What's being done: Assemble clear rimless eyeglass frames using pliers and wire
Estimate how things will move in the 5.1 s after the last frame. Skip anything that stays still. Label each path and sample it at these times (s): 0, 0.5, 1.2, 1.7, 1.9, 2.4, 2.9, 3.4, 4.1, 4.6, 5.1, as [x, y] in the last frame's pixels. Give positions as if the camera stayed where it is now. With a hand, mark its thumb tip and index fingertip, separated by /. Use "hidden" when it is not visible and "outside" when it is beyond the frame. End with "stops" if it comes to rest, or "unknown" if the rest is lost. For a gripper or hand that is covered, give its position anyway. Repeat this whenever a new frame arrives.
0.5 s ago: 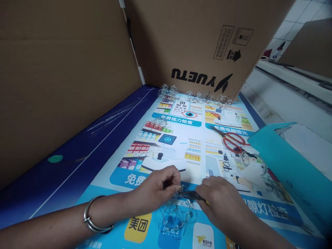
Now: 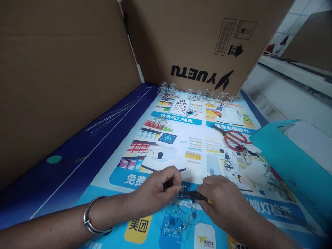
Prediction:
wire frame with clear beads: [179, 213] [179, 214] [178, 213] [178, 214] [180, 214] [180, 213] [180, 212] [179, 212] [184, 206] [185, 211] [183, 214]
left hand: [180, 186]/[177, 188] [178, 188]/[177, 190] [178, 188]/[179, 191] [176, 191]/[177, 194] [179, 189]/[178, 193] [178, 188]/[179, 192] [179, 187]/[180, 191] [178, 191]/[179, 195] [178, 183]/[180, 186] [178, 187]/[180, 191] [178, 188]/[180, 193]
right hand: [201, 199]/[202, 202] [202, 201]/[203, 203] [201, 201]/[205, 204] [204, 197]/[205, 204] [206, 198]/[204, 204] [204, 196]/[204, 203] [204, 197]/[202, 201] [204, 199]/[206, 204] [206, 193]/[207, 199] [207, 196]/[205, 200] [206, 197]/[206, 203]

